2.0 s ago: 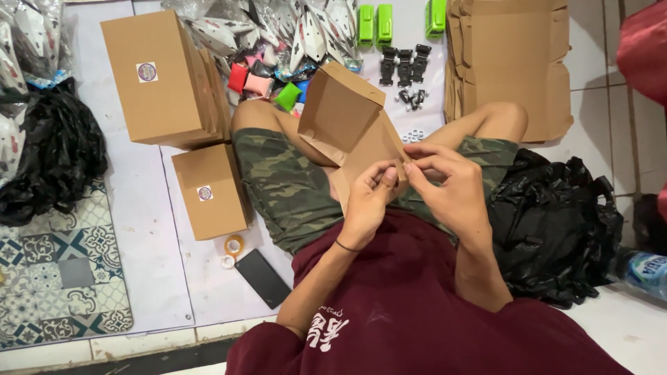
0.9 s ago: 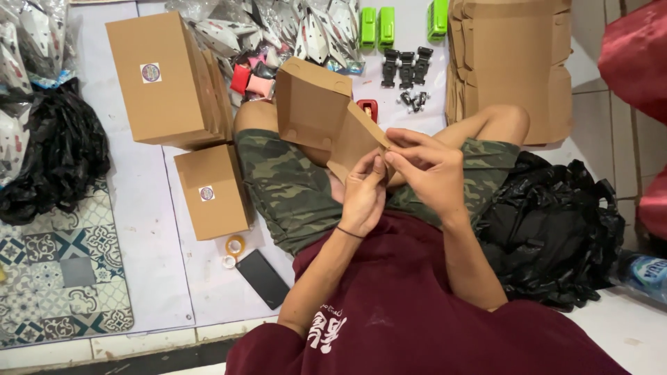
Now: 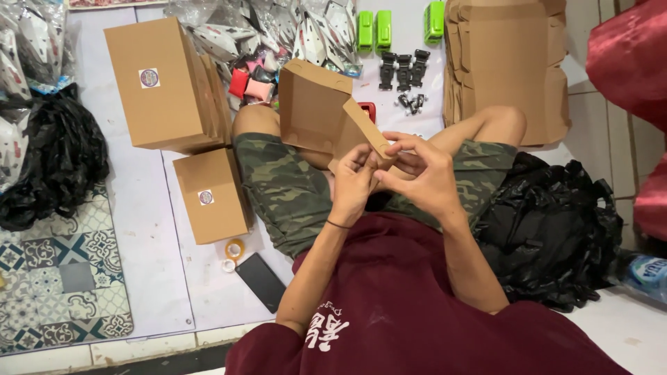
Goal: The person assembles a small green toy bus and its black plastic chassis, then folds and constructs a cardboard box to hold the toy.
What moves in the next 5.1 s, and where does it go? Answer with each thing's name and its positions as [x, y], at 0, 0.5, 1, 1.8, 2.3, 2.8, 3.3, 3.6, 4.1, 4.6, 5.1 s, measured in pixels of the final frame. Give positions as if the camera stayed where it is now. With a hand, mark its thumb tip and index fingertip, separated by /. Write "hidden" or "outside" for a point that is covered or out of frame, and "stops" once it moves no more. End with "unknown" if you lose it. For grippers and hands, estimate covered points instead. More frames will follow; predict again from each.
brown cardboard folding box: [333, 123] [331, 122] [330, 124] [351, 161] [360, 158] [371, 176] [300, 185] [294, 190] stops
left hand: [376, 154]/[380, 150] [380, 153]/[382, 148] [382, 150]/[371, 147] [382, 143]/[392, 140] [303, 101]/[284, 86] [343, 177]/[328, 162] [269, 188]/[260, 188] [261, 193]/[225, 186] [253, 191]/[225, 184] [230, 164]/[233, 168] [239, 161]/[222, 167]
right hand: [373, 174]/[387, 152] [377, 171]/[392, 148] [380, 170]/[385, 147] [380, 191]/[401, 145] [445, 143]/[444, 130] [427, 143]/[433, 126] [333, 167]/[343, 148] [333, 175]/[332, 150] [324, 166]/[333, 142] [324, 173]/[328, 142] [427, 132]/[422, 118]

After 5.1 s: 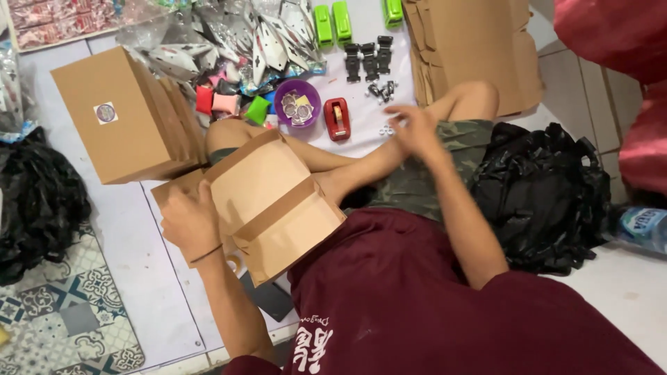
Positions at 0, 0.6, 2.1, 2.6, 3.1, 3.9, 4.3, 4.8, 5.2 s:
brown cardboard folding box: [273, 206] [278, 168] [268, 169] stops
black toy motor with white-wheeled axle: hidden hidden [345, 149] [335, 152] stops
left hand: [206, 186]/[189, 195] [364, 161]/[346, 159] [343, 159]/[344, 151] [336, 164]/[333, 151] stops
right hand: [393, 125]/[386, 112] [404, 108]/[399, 86] [358, 132]/[350, 130] [392, 128]/[386, 123] [386, 125]/[385, 121] [392, 122]/[397, 122] [384, 146]/[395, 132] [414, 123]/[417, 113] [381, 105]/[373, 99]

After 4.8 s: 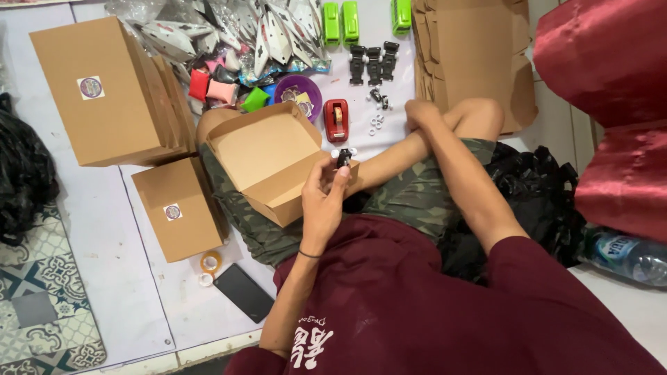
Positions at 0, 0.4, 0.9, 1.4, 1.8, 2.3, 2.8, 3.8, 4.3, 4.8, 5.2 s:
black toy motor with white-wheeled axle: [344, 157] [345, 154] [355, 166] [365, 172] [364, 174] [366, 176] [376, 188] [374, 190] [370, 174] [366, 169] [364, 168]
small white tire ring: hidden [388, 105] [388, 150] [396, 162] [391, 171] [387, 174] [397, 189] [391, 199] [388, 182] [375, 171] [372, 165]
left hand: [345, 168]/[340, 156] [346, 167]/[344, 155] [345, 184]/[353, 170] [352, 190]/[363, 177] [348, 186]/[364, 187] [350, 187]/[367, 185] [365, 207]/[369, 194] [361, 200]/[371, 190] [350, 194]/[338, 168] [372, 184]/[363, 162] [366, 182]/[364, 162]
right hand: [412, 130]/[416, 120] [390, 109]/[381, 102] [383, 169]/[387, 133] [391, 182]/[398, 149] [386, 191]/[395, 158] [379, 194]/[387, 161] [395, 205]/[394, 179] [383, 214]/[394, 193] [384, 193]/[392, 167] [375, 177]/[380, 156] [379, 165]/[379, 151]

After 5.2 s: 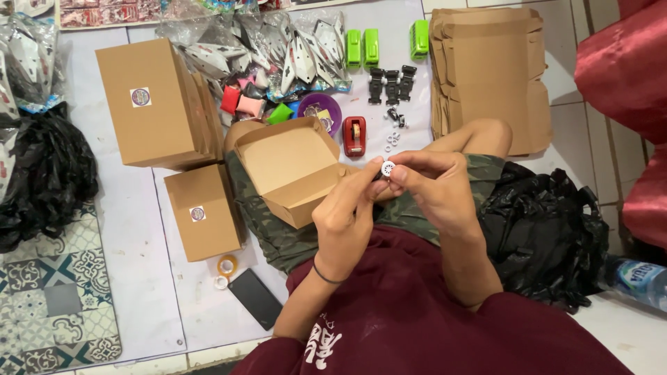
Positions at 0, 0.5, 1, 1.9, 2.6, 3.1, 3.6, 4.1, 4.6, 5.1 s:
black toy motor with white-wheeled axle: [380, 172] [375, 170] [372, 167] [374, 170] [374, 172] [370, 170] [360, 167] [330, 173] [333, 177] [349, 182]
small white tire ring: [388, 169] [384, 175] [384, 178] [379, 174] [380, 172] [375, 170] [368, 181] [336, 184] [340, 189] hidden
left hand: [382, 182]/[380, 161] [383, 182]/[382, 164] [383, 181]/[383, 161] [372, 175]/[374, 157] [376, 178]/[373, 159] [371, 172]/[371, 157] [362, 177]/[356, 152] [330, 181]/[321, 165] [335, 186]/[322, 167] [348, 194]/[340, 167]
right hand: [395, 171]/[395, 159] [393, 173]/[389, 163] [390, 168]/[389, 163] [388, 169]/[384, 163] [386, 173]/[386, 164] [380, 168]/[378, 159] [368, 189]/[374, 175] [423, 141]/[416, 131] [403, 140]/[405, 136] [378, 183]/[380, 161]

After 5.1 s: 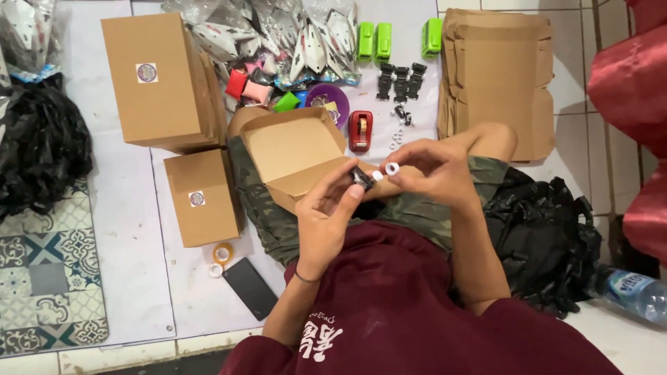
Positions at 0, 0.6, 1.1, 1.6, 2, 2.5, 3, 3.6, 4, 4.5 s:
black toy motor with white-wheeled axle: [362, 178] [376, 185] [394, 197] [395, 199] [389, 197] [386, 193] [382, 186] [379, 184] [381, 185] [383, 189]
small white tire ring: [392, 168] [395, 179] [404, 181] [404, 183] [400, 183] [397, 181] [393, 177] [393, 188] stops
left hand: [360, 190]/[353, 162] [376, 197]/[366, 169] [399, 203]/[387, 183] [400, 203]/[389, 183] [394, 201]/[383, 181] [391, 198]/[378, 176] [385, 195]/[371, 171] [374, 190]/[372, 157] [376, 188]/[375, 162] [384, 195]/[384, 172]
right hand: [388, 181]/[392, 159] [393, 189]/[396, 170] [400, 189]/[406, 176] [400, 186]/[406, 177] [400, 185]/[400, 177] [397, 184]/[402, 176] [400, 176]/[394, 174] [387, 195]/[398, 180] [392, 192]/[393, 177] [391, 194]/[390, 179]

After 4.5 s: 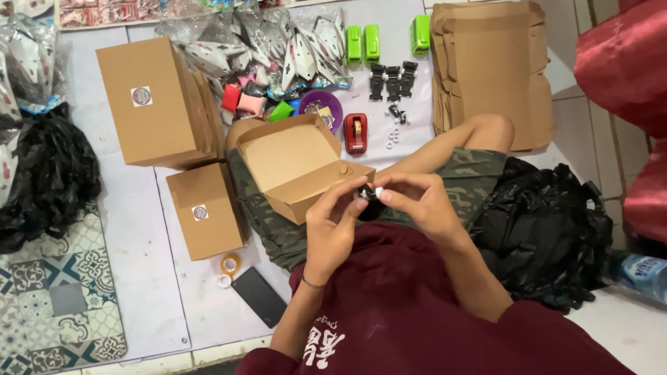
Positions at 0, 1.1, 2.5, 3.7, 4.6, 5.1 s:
black toy motor with white-wheeled axle: [368, 193] hidden [428, 184] [407, 182] [379, 195] [371, 204]
black plastic toy bus chassis: [407, 79] [407, 79] [373, 172] [356, 173] [366, 179] [363, 178]
left hand: [368, 199]/[366, 177] [381, 182]/[380, 170] [412, 213]/[363, 132] [396, 225]/[340, 131] [389, 247]/[355, 131] [388, 244]/[354, 130]
right hand: [376, 197]/[375, 182] [409, 103]/[411, 106] [394, 195]/[397, 194] [411, 188]/[405, 151] [387, 204]/[385, 173] [380, 205]/[376, 179]

